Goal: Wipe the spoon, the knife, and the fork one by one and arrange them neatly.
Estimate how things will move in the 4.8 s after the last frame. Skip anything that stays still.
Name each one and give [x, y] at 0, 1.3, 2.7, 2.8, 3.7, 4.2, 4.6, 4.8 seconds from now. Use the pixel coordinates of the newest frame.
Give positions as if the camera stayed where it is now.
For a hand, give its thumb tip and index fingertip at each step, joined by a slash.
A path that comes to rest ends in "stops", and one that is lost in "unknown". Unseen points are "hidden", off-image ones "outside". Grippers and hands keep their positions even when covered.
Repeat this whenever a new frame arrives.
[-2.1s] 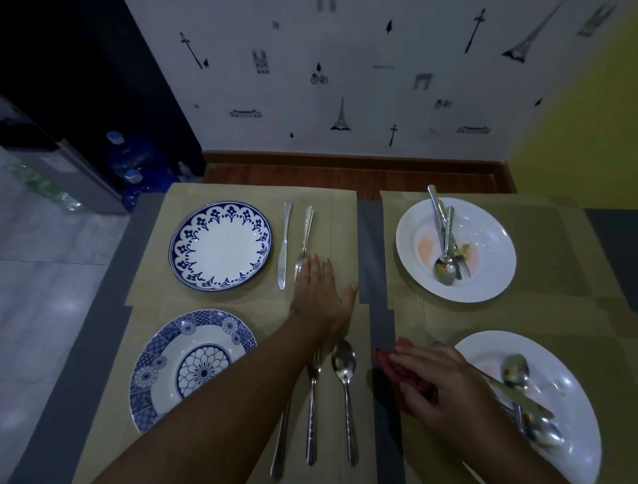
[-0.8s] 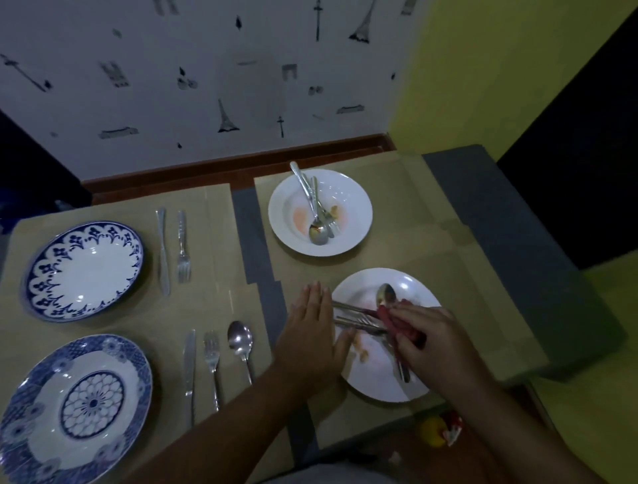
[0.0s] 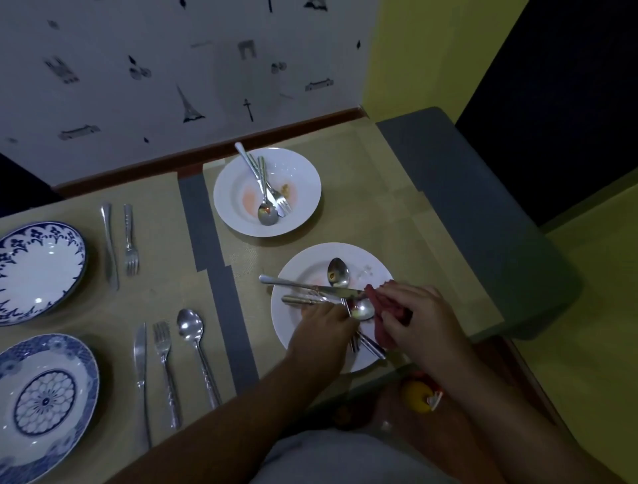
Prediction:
red cloth: [384, 311] [379, 310] [306, 306] [305, 306] [324, 284] [309, 289] [287, 297] [278, 311]
metal spoon: [344, 297] [342, 306] [302, 354] [304, 354] [292, 315] [285, 317] [284, 329] [282, 337]
left hand: [348, 347]/[355, 330] [349, 322]/[341, 330] [296, 372]/[303, 365] [294, 376]/[303, 369] [282, 353]/[293, 345] [272, 330]/[285, 330] [274, 335]/[286, 332] [272, 336]/[285, 334]
right hand: [386, 315]/[378, 288] [377, 313]/[368, 285] [311, 336]/[295, 331] [311, 333]/[296, 330] [323, 296]/[311, 284] [309, 309]/[294, 288] [290, 295]/[285, 289] [287, 313]/[279, 309]

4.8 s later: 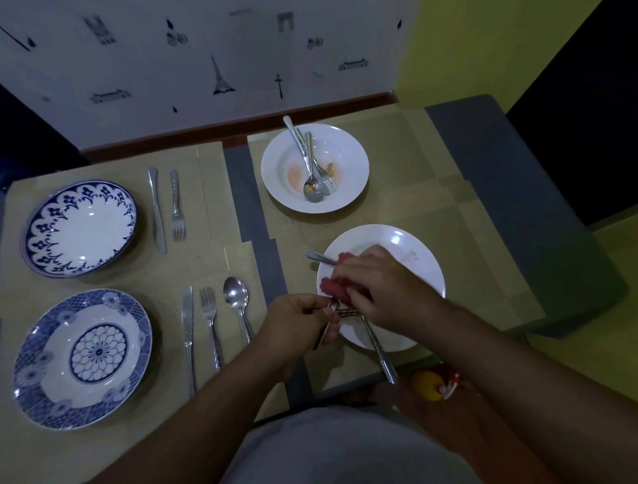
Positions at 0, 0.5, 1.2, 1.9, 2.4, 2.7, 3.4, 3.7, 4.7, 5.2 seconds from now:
red cloth: [336, 285] [350, 282] [355, 264] [363, 265] [364, 272] [365, 272] [357, 272] [338, 288] [308, 293] [252, 260]
metal spoon: [331, 311] [335, 313] [339, 311] [322, 301] [324, 285] [322, 268] [332, 310] [324, 292] [270, 269] [216, 232]
left hand: [327, 309]/[340, 308] [330, 316]/[342, 310] [333, 327]/[342, 321] [326, 302]/[330, 308] [325, 294]/[331, 298] [307, 285]/[328, 292] [322, 299]/[325, 288] [324, 289]/[317, 274] [265, 254]/[265, 252] [202, 218]/[205, 215]
right hand: [346, 287]/[335, 284] [352, 275]/[344, 258] [355, 254]/[345, 246] [365, 256]/[356, 238] [367, 260]/[358, 245] [367, 261]/[358, 246] [361, 264]/[351, 251] [343, 289]/[329, 270] [305, 306]/[296, 297] [253, 269]/[244, 257]

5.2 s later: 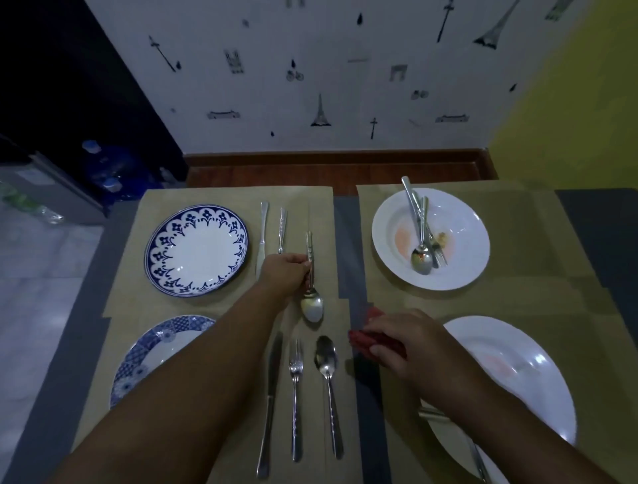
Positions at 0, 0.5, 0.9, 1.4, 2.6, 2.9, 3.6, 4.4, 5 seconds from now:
red cloth: [369, 339] [363, 333] [367, 329] [376, 330] [445, 351] [459, 362] [528, 398] [559, 412] [559, 407]
metal spoon: [311, 278] [310, 259] [306, 262] [300, 232] [302, 246] stops
metal table knife: [425, 340] [425, 340] [425, 340] [425, 340] [425, 340] [425, 340] [425, 340] [446, 357] [434, 362]
left hand: [307, 265]/[308, 262] [319, 276]/[320, 269] [347, 303]/[324, 279] [339, 268]/[318, 248] [407, 357]/[395, 311] [437, 385]/[423, 331] [468, 453]/[460, 398] [465, 386]/[471, 361] [451, 380]/[452, 368]
right hand: [368, 351]/[361, 333] [367, 345]/[354, 327] [372, 342]/[361, 325] [377, 341]/[367, 325] [448, 364]/[442, 345] [467, 380]/[458, 363] [545, 416]/[530, 399] [574, 432]/[559, 414] [573, 425]/[558, 407]

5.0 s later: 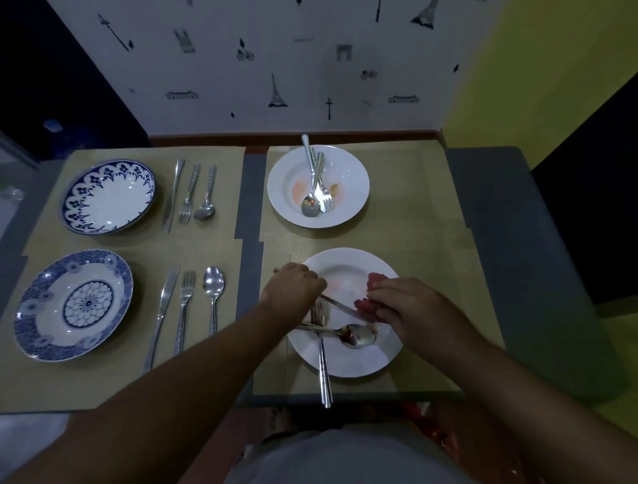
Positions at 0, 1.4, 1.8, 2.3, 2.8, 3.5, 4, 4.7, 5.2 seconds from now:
red cloth: [370, 300] [318, 306] [315, 312] [327, 280] [335, 262] [332, 275] [342, 275] [374, 262] [458, 278]
metal table knife: [327, 298] [330, 335] [329, 335] [331, 327] [330, 315] [336, 326] [333, 327] [340, 324] [424, 316]
left hand: [312, 297]/[316, 289] [326, 347]/[332, 342] [322, 345]/[330, 336] [326, 339]/[330, 328] [320, 330]/[328, 321] [339, 336]/[341, 334] [334, 337]/[335, 332] [337, 334]/[341, 332] [426, 320]/[435, 324]
right hand: [379, 315]/[367, 300] [336, 334]/[316, 313] [333, 330]/[314, 312] [344, 297]/[323, 281] [352, 280]/[338, 258] [347, 293]/[331, 272] [362, 296]/[342, 274] [385, 280]/[375, 254] [471, 295]/[463, 269]

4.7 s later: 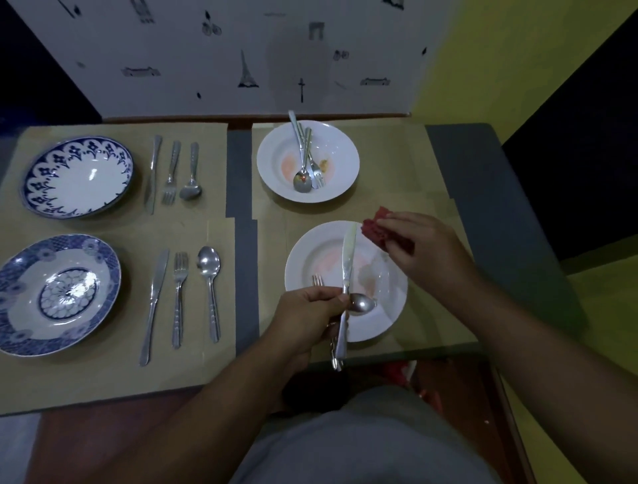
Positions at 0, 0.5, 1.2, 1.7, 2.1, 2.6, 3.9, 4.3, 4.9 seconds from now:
red cloth: [377, 229] [452, 239] [469, 246] [466, 248] [462, 254] [454, 258] [363, 268] [368, 264] [342, 276]
metal table knife: [345, 291] [479, 269] [503, 266] [511, 262] [500, 264] [489, 263] [438, 238] stops
metal spoon: [352, 302] [352, 302] [352, 302] [352, 302] [352, 302] [352, 302] [335, 300] [331, 292] [341, 302]
left hand: [346, 299]/[350, 297] [424, 282]/[433, 283] [441, 284]/[439, 283] [443, 285]/[445, 284] [473, 339]/[448, 294] [468, 332]/[440, 288] [308, 325]/[312, 306] [316, 300]/[322, 297] [343, 319]/[343, 308]
right hand: [388, 244]/[378, 220] [465, 254]/[457, 231] [481, 261]/[472, 237] [476, 261]/[466, 239] [473, 266]/[465, 243] [467, 270]/[456, 249] [379, 283]/[364, 263] [383, 277]/[368, 254] [356, 289]/[340, 282]

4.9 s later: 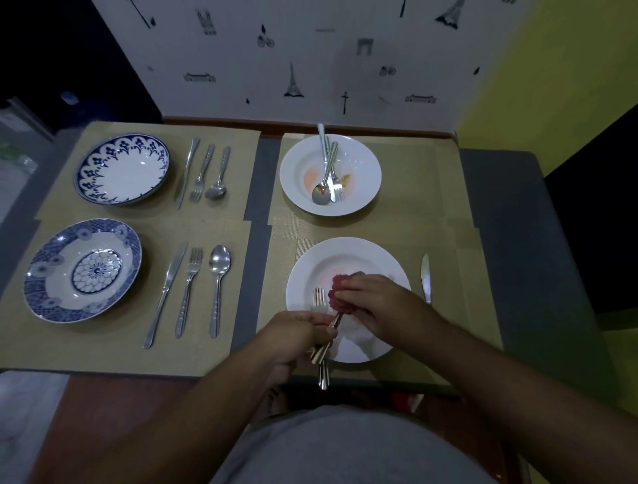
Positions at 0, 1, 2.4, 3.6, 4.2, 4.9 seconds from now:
red cloth: [340, 294] [339, 272] [334, 275] [340, 268] [445, 275] [477, 285]
metal spoon: [336, 320] [336, 300] [331, 302] [315, 302] [421, 290] [476, 310]
left hand: [334, 338]/[337, 327] [335, 319]/[341, 309] [332, 311]/[340, 308] [311, 315]/[326, 307] [419, 309]/[423, 301] [464, 324]/[469, 317]
right hand: [352, 310]/[337, 300] [356, 286]/[339, 279] [351, 283]/[331, 275] [355, 272]/[338, 256] [462, 283]/[445, 259] [490, 296]/[475, 269]

